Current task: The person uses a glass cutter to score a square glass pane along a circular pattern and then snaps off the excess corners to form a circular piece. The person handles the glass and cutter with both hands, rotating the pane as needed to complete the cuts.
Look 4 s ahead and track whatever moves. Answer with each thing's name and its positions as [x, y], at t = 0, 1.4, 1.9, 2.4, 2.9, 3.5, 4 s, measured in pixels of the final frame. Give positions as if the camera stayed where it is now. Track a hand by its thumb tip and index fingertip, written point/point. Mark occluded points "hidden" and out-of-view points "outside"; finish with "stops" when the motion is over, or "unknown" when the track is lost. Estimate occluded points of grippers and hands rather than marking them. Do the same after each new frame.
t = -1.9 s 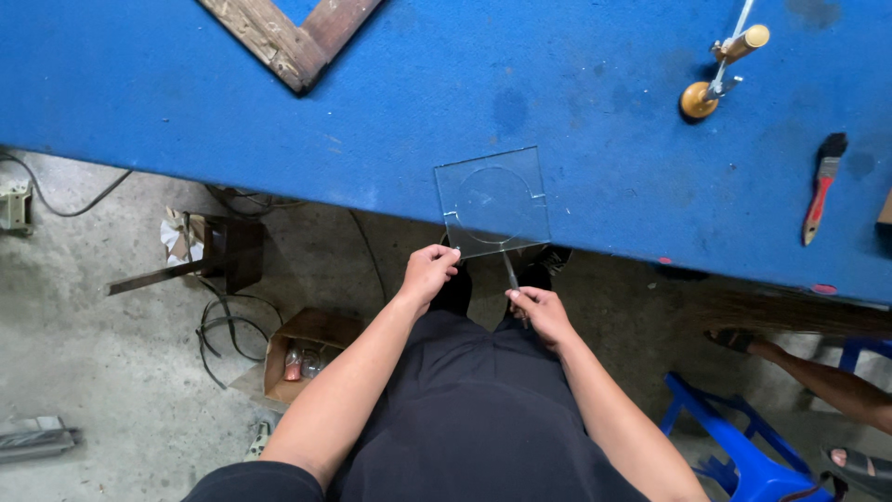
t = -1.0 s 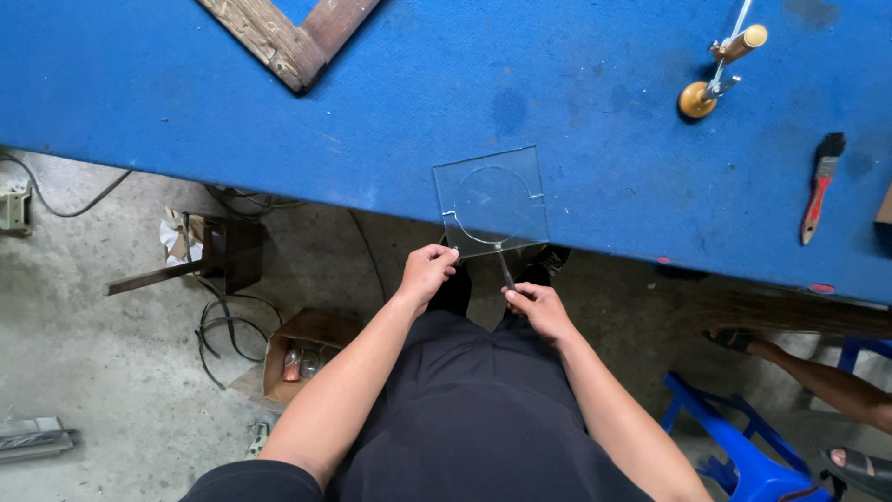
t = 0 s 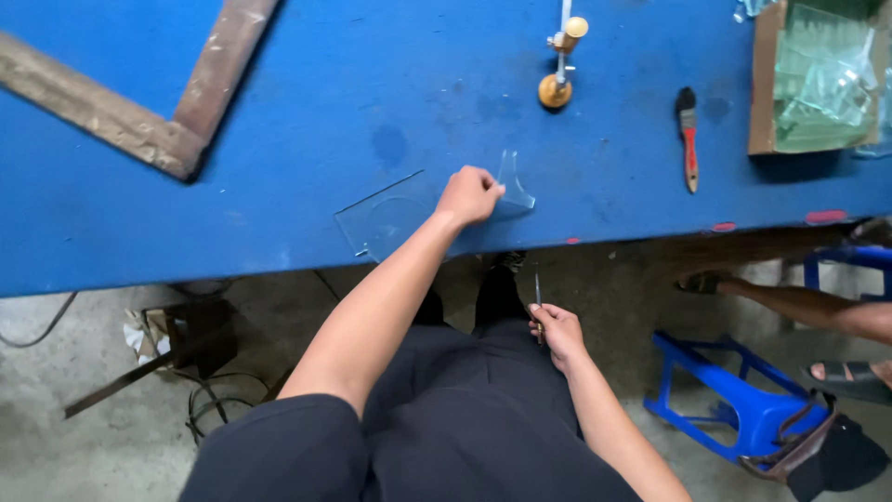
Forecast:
glass pane with scored circle: [390, 223] [368, 236] [399, 228] [417, 237] stops
pen-style glass cutter: [538, 304] [489, 286] [474, 291] [450, 298] [452, 300] [454, 307] [451, 298]
curved glass corner offcut: [511, 191] [514, 170] stops
left hand: [498, 187]/[496, 192] [377, 286]/[372, 287] [403, 286]/[399, 278] [397, 292]/[397, 287] stops
right hand: [532, 308]/[530, 310] [486, 300]/[488, 302] [474, 306]/[476, 307] [452, 313]/[451, 312] stops

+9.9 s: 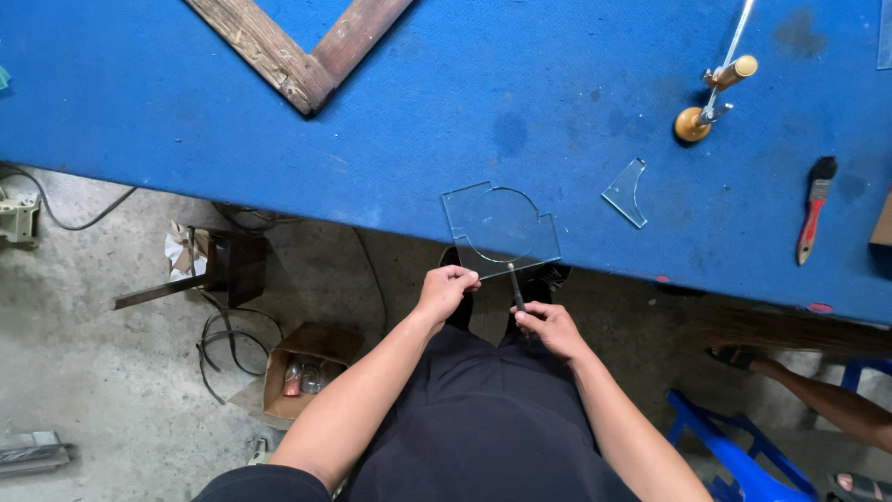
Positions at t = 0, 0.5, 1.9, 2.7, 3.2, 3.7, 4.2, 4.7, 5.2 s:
pen-style glass cutter: [519, 300] [517, 299] [501, 295] [505, 297] [550, 302] [644, 344] [661, 333] [620, 316] [601, 312]
curved glass corner offcut: hidden hidden hidden hidden [473, 296] [624, 206] [636, 196] [626, 195] [626, 195]
left hand: [476, 276]/[477, 276] [476, 275]/[477, 277] [476, 273]/[476, 276] [476, 274]/[476, 277] [474, 305]/[471, 309] [630, 217]/[614, 225] [630, 197]/[607, 190] [463, 246]/[453, 252] [486, 266]/[487, 270]
right hand: [516, 317]/[513, 314] [515, 318]/[513, 313] [501, 311]/[500, 310] [503, 314]/[502, 311] [545, 316]/[545, 317] [636, 347]/[632, 349] [654, 335]/[650, 337] [614, 311]/[610, 314] [594, 308]/[591, 313]

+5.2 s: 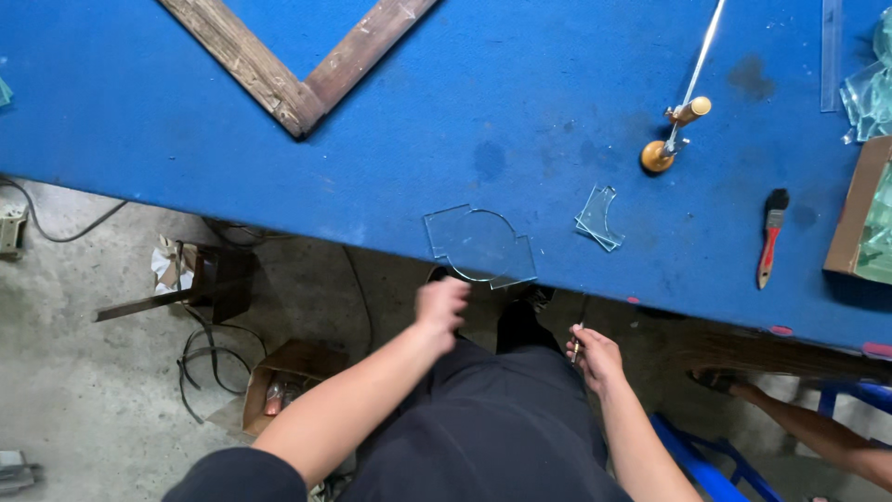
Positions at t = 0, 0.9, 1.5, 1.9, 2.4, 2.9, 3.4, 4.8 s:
glass pane with scored circle: [479, 245] [481, 246] [452, 248] [483, 256] [482, 254] stops
pen-style glass cutter: [580, 329] [584, 335] [560, 334] [501, 325] [493, 326] [495, 324] [474, 313] [512, 311]
left hand: [467, 281]/[468, 286] [520, 279]/[512, 284] [450, 303]/[446, 297] [468, 307]/[466, 303] [468, 306]/[465, 302] [469, 306]/[466, 303] [469, 307]/[466, 302] [480, 344]/[478, 338]
right hand: [573, 326]/[571, 330] [575, 332]/[574, 334] [551, 332]/[551, 335] [495, 332]/[496, 335] [490, 339]/[489, 334] [487, 334]/[488, 335] [466, 330]/[469, 323] [507, 328]/[512, 325]

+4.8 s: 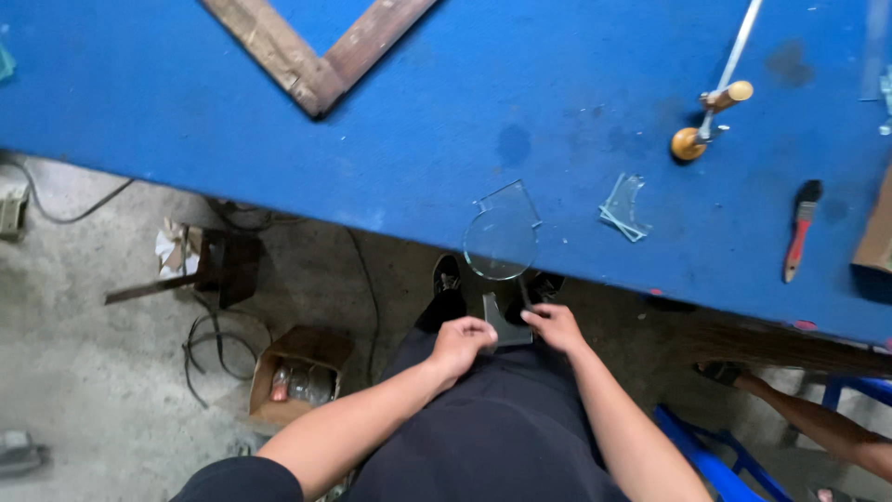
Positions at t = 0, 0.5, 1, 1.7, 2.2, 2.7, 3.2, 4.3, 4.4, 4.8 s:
glass pane with scored circle: [500, 241] [500, 241] [500, 241] [472, 243] [459, 194] [528, 149] [548, 154] [526, 214] [525, 215] [528, 231]
pen-style glass cutter: [527, 300] [629, 359] [621, 357] [606, 354] [603, 355] [608, 367] [604, 366] [595, 351] [592, 343] [554, 318]
curved glass corner offcut: [503, 326] [631, 213] [624, 204] stops
left hand: [496, 333]/[495, 327] [617, 220]/[613, 216] [540, 251]/[531, 252] [472, 270]/[450, 264] [434, 207]/[399, 176] [510, 106]/[485, 74] [556, 116]/[536, 82] [522, 278]/[503, 281] [526, 274]/[510, 278] [526, 293]/[519, 297]
right hand: [522, 317]/[526, 314] [619, 360]/[620, 362] [615, 357]/[617, 359] [598, 359]/[602, 361] [595, 358]/[602, 360] [597, 369]/[603, 372] [595, 369]/[602, 372] [588, 357]/[592, 357] [585, 352]/[590, 351] [553, 334]/[557, 327]

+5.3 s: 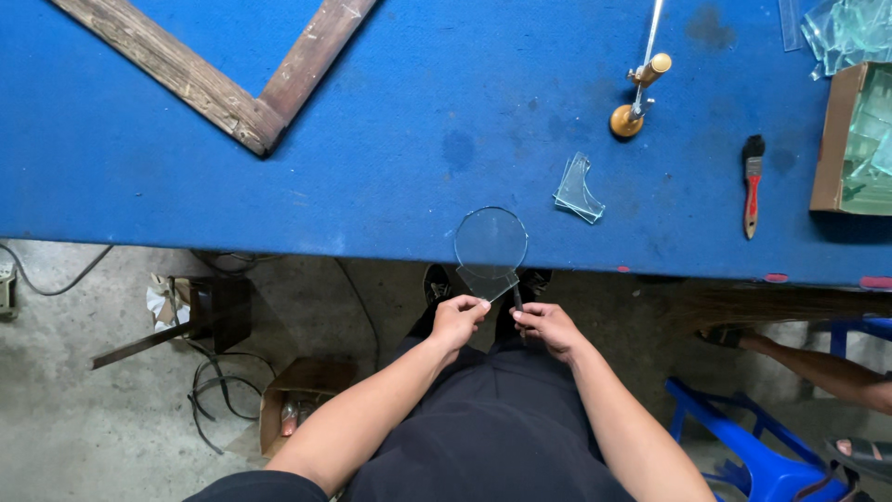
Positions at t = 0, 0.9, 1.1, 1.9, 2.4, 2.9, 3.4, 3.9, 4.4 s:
pen-style glass cutter: [519, 305] [520, 310] [519, 312] [501, 312] [497, 312] [486, 303] [490, 300] [488, 300] [496, 302]
right hand: [512, 316]/[512, 315] [516, 325]/[515, 321] [514, 324]/[513, 321] [498, 330]/[498, 322] [492, 325]/[492, 317] [485, 322]/[485, 318] [484, 314]/[484, 308] [485, 313]/[484, 304] [491, 318]/[493, 307]

